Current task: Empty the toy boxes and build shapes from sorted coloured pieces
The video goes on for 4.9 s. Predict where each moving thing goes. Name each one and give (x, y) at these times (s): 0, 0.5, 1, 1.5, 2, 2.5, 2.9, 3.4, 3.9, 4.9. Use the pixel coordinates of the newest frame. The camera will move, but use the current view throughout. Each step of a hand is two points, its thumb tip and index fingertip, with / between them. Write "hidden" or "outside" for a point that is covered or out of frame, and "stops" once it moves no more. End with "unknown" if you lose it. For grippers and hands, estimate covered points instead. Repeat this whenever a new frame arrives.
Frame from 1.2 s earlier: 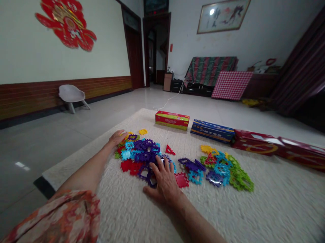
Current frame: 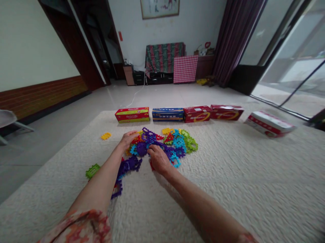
pile of colourful plastic building pieces: (150, 147) (164, 151) (155, 153) (157, 151) (164, 150) (165, 149) (164, 149) (166, 147) (164, 148) (165, 152)
left hand: (140, 134)/(138, 131) (165, 135)/(166, 132) (101, 157)/(101, 153) (120, 158)/(122, 154) (138, 154)/(140, 150) (135, 154)/(137, 150) (136, 153)/(136, 150) unknown
right hand: (152, 154)/(147, 154) (177, 149)/(172, 145) (158, 180)/(152, 174) (152, 190)/(149, 173) (151, 188)/(150, 170) (152, 185)/(150, 171) (149, 181)/(146, 170) (164, 163)/(154, 152) (169, 154)/(165, 145) (187, 139)/(190, 134)

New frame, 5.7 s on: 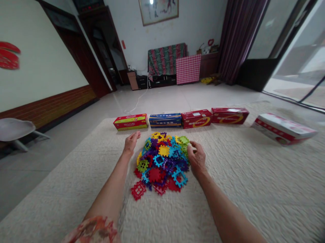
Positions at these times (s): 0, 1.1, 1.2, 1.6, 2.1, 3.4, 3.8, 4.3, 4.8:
pile of colourful plastic building pieces: (162, 162) (163, 161) (164, 162) (164, 161) (167, 160) (174, 165) (174, 166) (172, 159) (171, 159)
solid yellow square piece: (164, 151) (164, 151) (164, 151) (164, 151) (167, 154) (180, 152) stops
yellow square frame piece: hidden hidden hidden (146, 157) hidden (156, 156) stops
left hand: (140, 132)/(142, 133) (140, 150)/(142, 148) (144, 149)/(146, 147) (138, 155)/(139, 152) (149, 164)/(149, 157) (152, 136)/(154, 136) (158, 134)/(159, 134) (192, 169)/(191, 158) (194, 187)/(194, 171)
right hand: (189, 146)/(189, 142) (187, 147)/(187, 142) (187, 147)/(187, 142) (189, 146)/(188, 142) (185, 158)/(187, 150) (186, 139)/(188, 134) (187, 138)/(187, 135) (194, 139)/(192, 139) (191, 161)/(191, 154)

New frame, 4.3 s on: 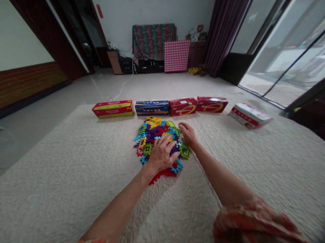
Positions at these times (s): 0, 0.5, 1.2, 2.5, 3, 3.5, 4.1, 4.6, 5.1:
solid yellow square piece: (168, 139) (168, 138) (167, 137) (167, 138) (168, 139) (168, 139) (172, 136) (180, 135) (186, 126)
yellow square frame piece: (143, 142) (143, 142) (143, 142) (136, 140) (155, 142) (156, 143) (158, 143) (178, 139) (186, 131)
left hand: (177, 152)/(177, 142) (179, 168)/(179, 154) (177, 166)/(178, 156) (137, 139)/(139, 137) (156, 144)/(158, 140) (157, 145)/(159, 142) (160, 147)/(161, 143) (181, 143)/(183, 133) (188, 130)/(193, 121)
right hand: (180, 125)/(178, 125) (177, 145)/(177, 140) (176, 143)/(174, 139) (173, 147)/(169, 144) (174, 147)/(170, 144) (172, 147)/(169, 142) (176, 144)/(174, 142) (187, 134)/(183, 136) (186, 125)/(186, 123)

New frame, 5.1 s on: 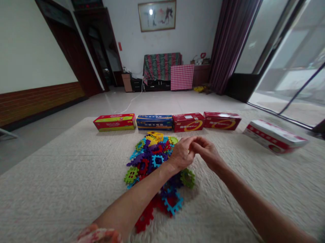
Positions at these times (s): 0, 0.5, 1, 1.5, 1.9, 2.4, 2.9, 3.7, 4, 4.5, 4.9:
solid yellow square piece: (194, 145) (201, 135) stops
yellow square frame piece: (191, 151) (198, 143) (198, 143) (198, 142) (204, 144) (205, 143) (203, 144) (212, 149) hidden hidden hidden
yellow window piece: hidden hidden (169, 138) (182, 136) (188, 142) (187, 141) (187, 141) (187, 141) (188, 142) (192, 141) (203, 143)
yellow ring piece: hidden hidden hidden hidden (160, 134) (160, 136) (159, 135) (201, 138) (206, 142) (214, 148) (215, 150)
left hand: (194, 149)/(200, 139) (169, 138)/(173, 132) (169, 140)/(172, 138) (179, 135)/(181, 133) (183, 137)/(186, 135) (160, 132)/(160, 130) (158, 137)/(159, 134) (197, 146)/(199, 142) (172, 137)/(175, 135) (143, 145)/(145, 142) (142, 145)/(145, 141)
right hand: (192, 144)/(191, 141) (188, 152)/(184, 144) (184, 154)/(182, 147) (200, 148)/(197, 144) (205, 152)/(201, 145) (206, 153)/(201, 147) (205, 153)/(201, 149) (215, 154)/(210, 147) (198, 148)/(194, 140) (194, 144)/(191, 141) (189, 151)/(183, 144)

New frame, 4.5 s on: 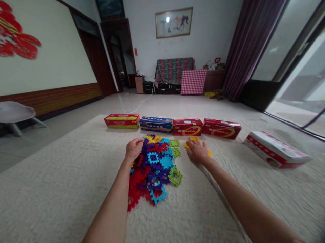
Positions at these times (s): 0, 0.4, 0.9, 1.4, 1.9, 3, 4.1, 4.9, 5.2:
yellow window piece: (188, 145) (197, 147) stops
solid yellow square piece: hidden hidden hidden hidden hidden hidden (144, 139) (146, 134) (151, 142)
left hand: (141, 143)/(144, 140) (140, 143)/(144, 139) (143, 146)/(145, 149) (147, 144)/(149, 139) (147, 149)/(150, 146) (155, 164)/(154, 160) (143, 143)/(142, 145) (145, 135)/(145, 129) (150, 140)/(151, 136)
right hand: (188, 147)/(187, 145) (182, 153)/(178, 147) (181, 155)/(177, 151) (181, 154)/(177, 151) (183, 155)/(178, 150) (187, 161)/(182, 160) stops

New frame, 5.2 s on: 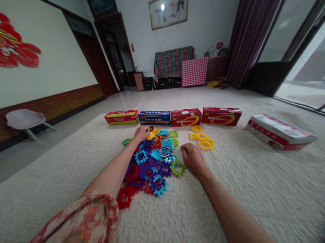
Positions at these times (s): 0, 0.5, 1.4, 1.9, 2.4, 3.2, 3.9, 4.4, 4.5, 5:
pile of colourful plastic building pieces: (149, 162) (149, 162) (141, 159) (137, 157) (135, 162) (135, 162) (134, 164) (129, 165) stops
solid yellow square piece: (151, 135) (153, 133) (188, 143) stops
left hand: (149, 133)/(150, 129) (153, 136)/(150, 131) (190, 167)/(186, 159) (170, 175)/(171, 170) (178, 161)/(181, 158) (171, 156)/(172, 156) (176, 150)/(178, 150) (163, 141)/(168, 138) (157, 139)/(160, 137) (148, 143)/(154, 141)
right hand: (184, 150)/(180, 149) (184, 150)/(180, 150) (200, 149)/(194, 144) (198, 150)/(192, 147) (198, 150)/(192, 147) (197, 150)/(191, 148) (197, 150)/(191, 149) (191, 146)/(186, 144) (185, 148)/(179, 146) (159, 157)/(157, 157)

